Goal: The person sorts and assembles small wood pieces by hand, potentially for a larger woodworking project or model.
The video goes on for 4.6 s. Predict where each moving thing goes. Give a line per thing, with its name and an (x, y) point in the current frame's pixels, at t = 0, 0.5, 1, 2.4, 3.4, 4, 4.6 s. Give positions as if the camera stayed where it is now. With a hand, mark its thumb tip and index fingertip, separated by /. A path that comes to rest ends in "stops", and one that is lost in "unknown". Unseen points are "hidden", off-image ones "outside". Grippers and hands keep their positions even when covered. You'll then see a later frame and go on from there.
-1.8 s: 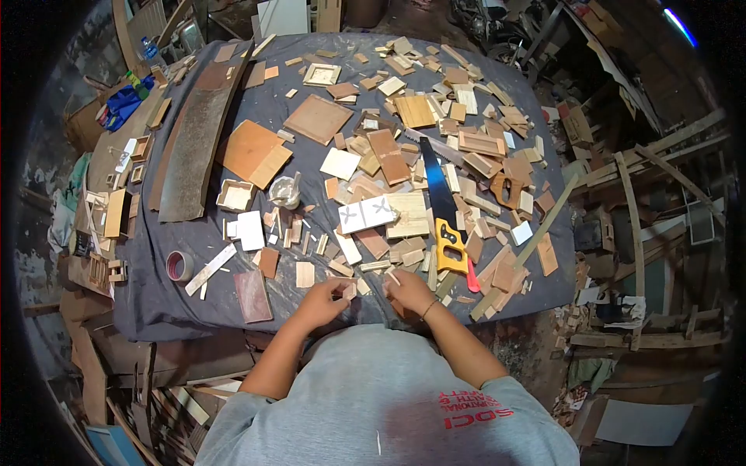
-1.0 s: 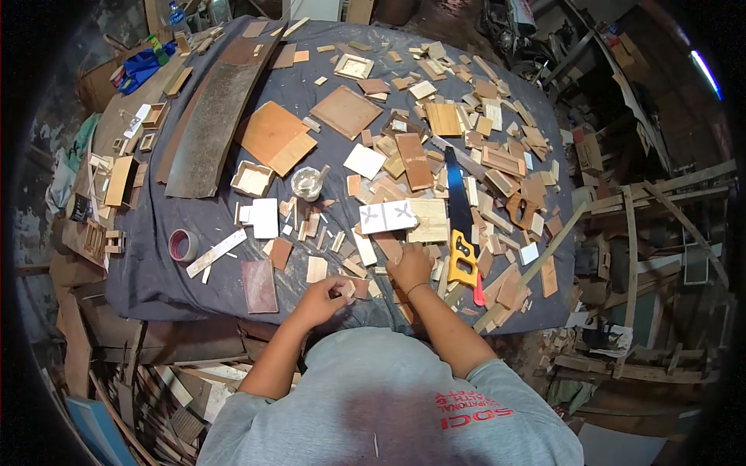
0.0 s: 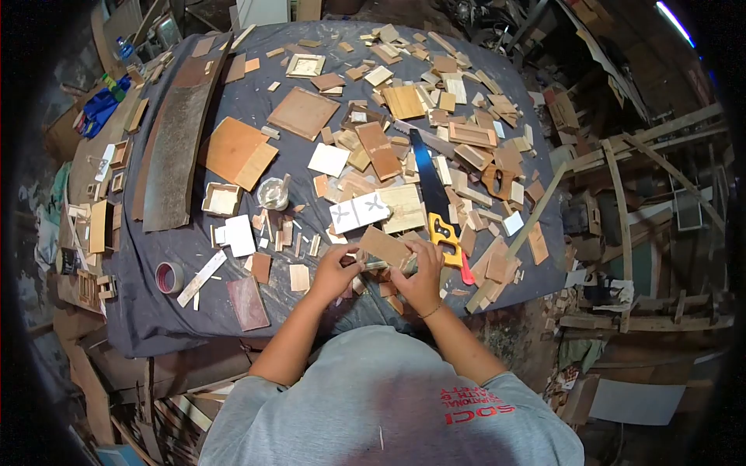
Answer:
flat brown rectangular wood piece: (385, 246) (380, 254) (382, 263) hidden (380, 243) stops
tiny wooden piece: (349, 260) (353, 264) (373, 267) (368, 241) hidden hidden hidden
left hand: (359, 266)/(357, 247) (362, 270)/(361, 256) (376, 274)/(375, 260) (373, 238)/(363, 230) (455, 290)/(446, 273) (487, 291)/(487, 297) (490, 281)/(488, 289)
right hand: (397, 268)/(409, 243) (393, 274)/(401, 251) (382, 292)/(381, 266) (400, 248)/(393, 240) (515, 265)/(512, 252) (511, 272)/(512, 266) (504, 256)/(502, 252)

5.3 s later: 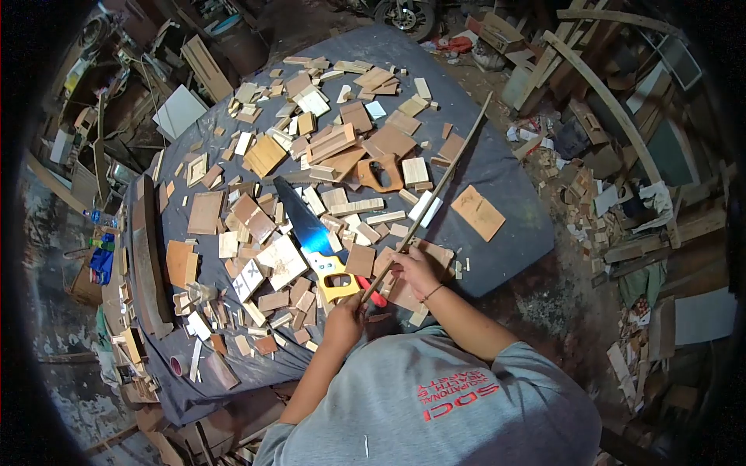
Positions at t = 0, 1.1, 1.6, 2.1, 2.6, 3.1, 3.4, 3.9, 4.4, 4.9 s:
long thin wooden strip: (429, 204) (426, 206) (420, 214) (401, 241) (420, 246) (432, 275) (431, 280) (424, 271) (450, 257) (450, 257)
left hand: (365, 306)/(363, 293) (380, 316)/(368, 305) (361, 337)/(359, 331) (301, 369)/(294, 366) (301, 364)/(289, 365) (288, 370)/(276, 374) (291, 379)/(282, 379) (301, 351)/(289, 346) (339, 343)/(325, 323) (325, 313)/(311, 300)
right hand: (394, 255)/(394, 249) (385, 256)/(384, 253) (392, 235)/(395, 233) (420, 221)/(413, 220) (446, 220)/(442, 209) (528, 200)/(519, 195) (515, 201)/(511, 213) (457, 205)/(472, 190) (404, 177)/(414, 164) (410, 169)/(421, 149)

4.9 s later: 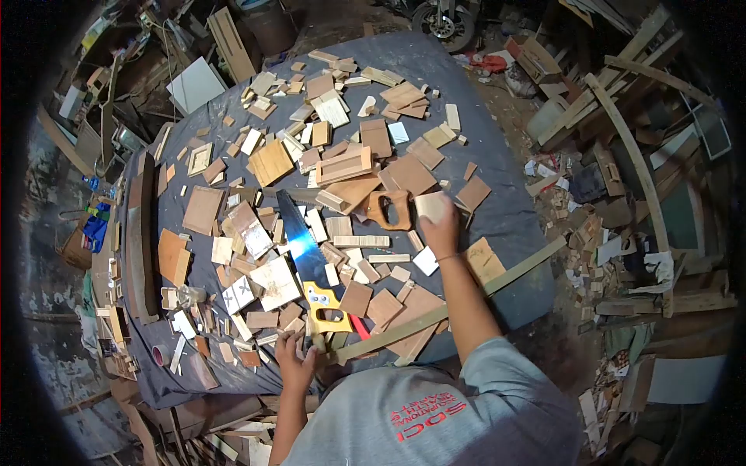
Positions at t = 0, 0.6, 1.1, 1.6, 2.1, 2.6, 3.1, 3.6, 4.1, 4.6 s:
small pale wooden box: (430, 207) (387, 307) (354, 327) (347, 340) (332, 345) (317, 338) (330, 347) (331, 370) (330, 387) (310, 388)
short tan wood block: (423, 247) (423, 247) (423, 247) (423, 247) (423, 247) (424, 231) (331, 333) (331, 365) (332, 383) (387, 291)
left hand: (314, 350)/(301, 336) (381, 328)/(375, 299) (353, 336)/(346, 327) (344, 344)/(340, 334) (323, 347)/(333, 332) (303, 330)/(318, 328) (325, 338)/(327, 337) (314, 353)/(330, 348) (322, 380)/(332, 366) (297, 373)/(311, 371)
right hand: (425, 215)/(441, 195) (406, 310)/(382, 292) (355, 340)/(363, 317) (357, 346)/(355, 332) (371, 282)/(373, 266) (438, 235)/(439, 227) (346, 338)/(355, 332) (346, 365)/(343, 349) (346, 381)/(341, 367) (400, 290)/(403, 282)

